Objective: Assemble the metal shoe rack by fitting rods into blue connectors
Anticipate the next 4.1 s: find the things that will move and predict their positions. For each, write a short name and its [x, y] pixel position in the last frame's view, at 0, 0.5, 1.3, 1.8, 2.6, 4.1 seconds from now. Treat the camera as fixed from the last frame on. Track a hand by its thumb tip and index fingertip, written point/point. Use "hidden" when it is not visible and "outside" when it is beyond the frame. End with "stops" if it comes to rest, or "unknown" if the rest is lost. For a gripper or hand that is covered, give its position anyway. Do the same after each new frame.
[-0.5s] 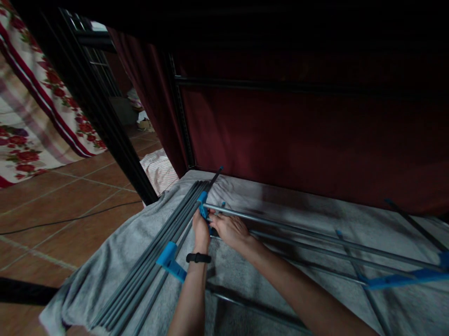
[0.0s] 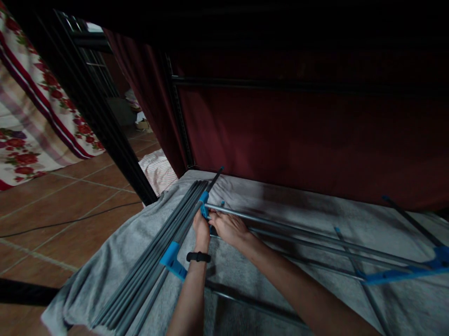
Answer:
metal shoe rack frame with blue connectors: [281, 259] [278, 261] [293, 265] stops
right hand: [211, 223]/[209, 217] [231, 247]/[225, 233] outside/[442, 257] outside/[446, 256] stops

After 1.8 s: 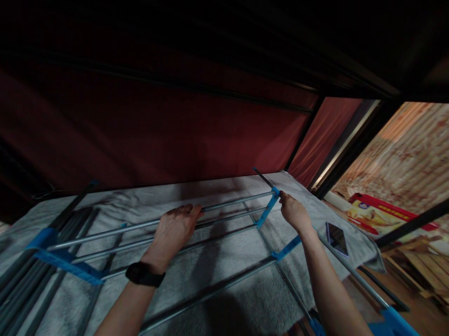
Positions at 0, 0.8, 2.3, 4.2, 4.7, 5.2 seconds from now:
metal shoe rack frame with blue connectors: [205, 252] [204, 252] [204, 253] [194, 262] [201, 255] [199, 257]
left hand: [199, 216]/[198, 216] [199, 217]/[199, 218] [199, 217]/[198, 216] [55, 234]/[44, 244] unknown

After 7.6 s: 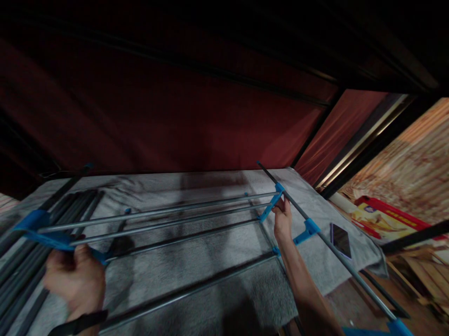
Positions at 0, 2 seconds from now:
left hand: [92, 246]/[83, 250] [96, 245]/[67, 237]
right hand: [273, 208]/[281, 193] [263, 212]/[270, 210]

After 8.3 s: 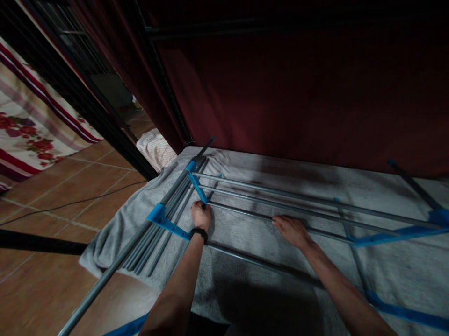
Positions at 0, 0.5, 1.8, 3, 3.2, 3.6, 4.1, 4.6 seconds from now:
right hand: [275, 222]/[272, 224] [284, 224]/[286, 222] [348, 255]/[350, 248] [352, 244]/[348, 237] [351, 244]/[349, 237] [352, 244]/[351, 241] [352, 244]/[353, 244] [351, 244]/[353, 245]

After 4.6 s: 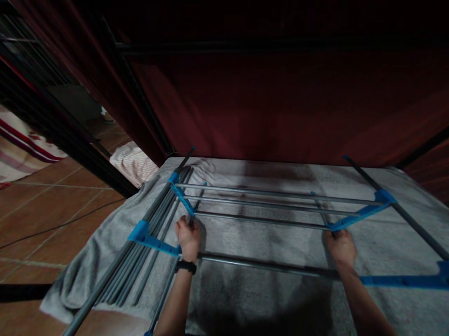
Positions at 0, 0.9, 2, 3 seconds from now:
right hand: [330, 232]/[331, 233] [329, 231]/[330, 234] [329, 230]/[330, 229] [316, 232]/[319, 228]

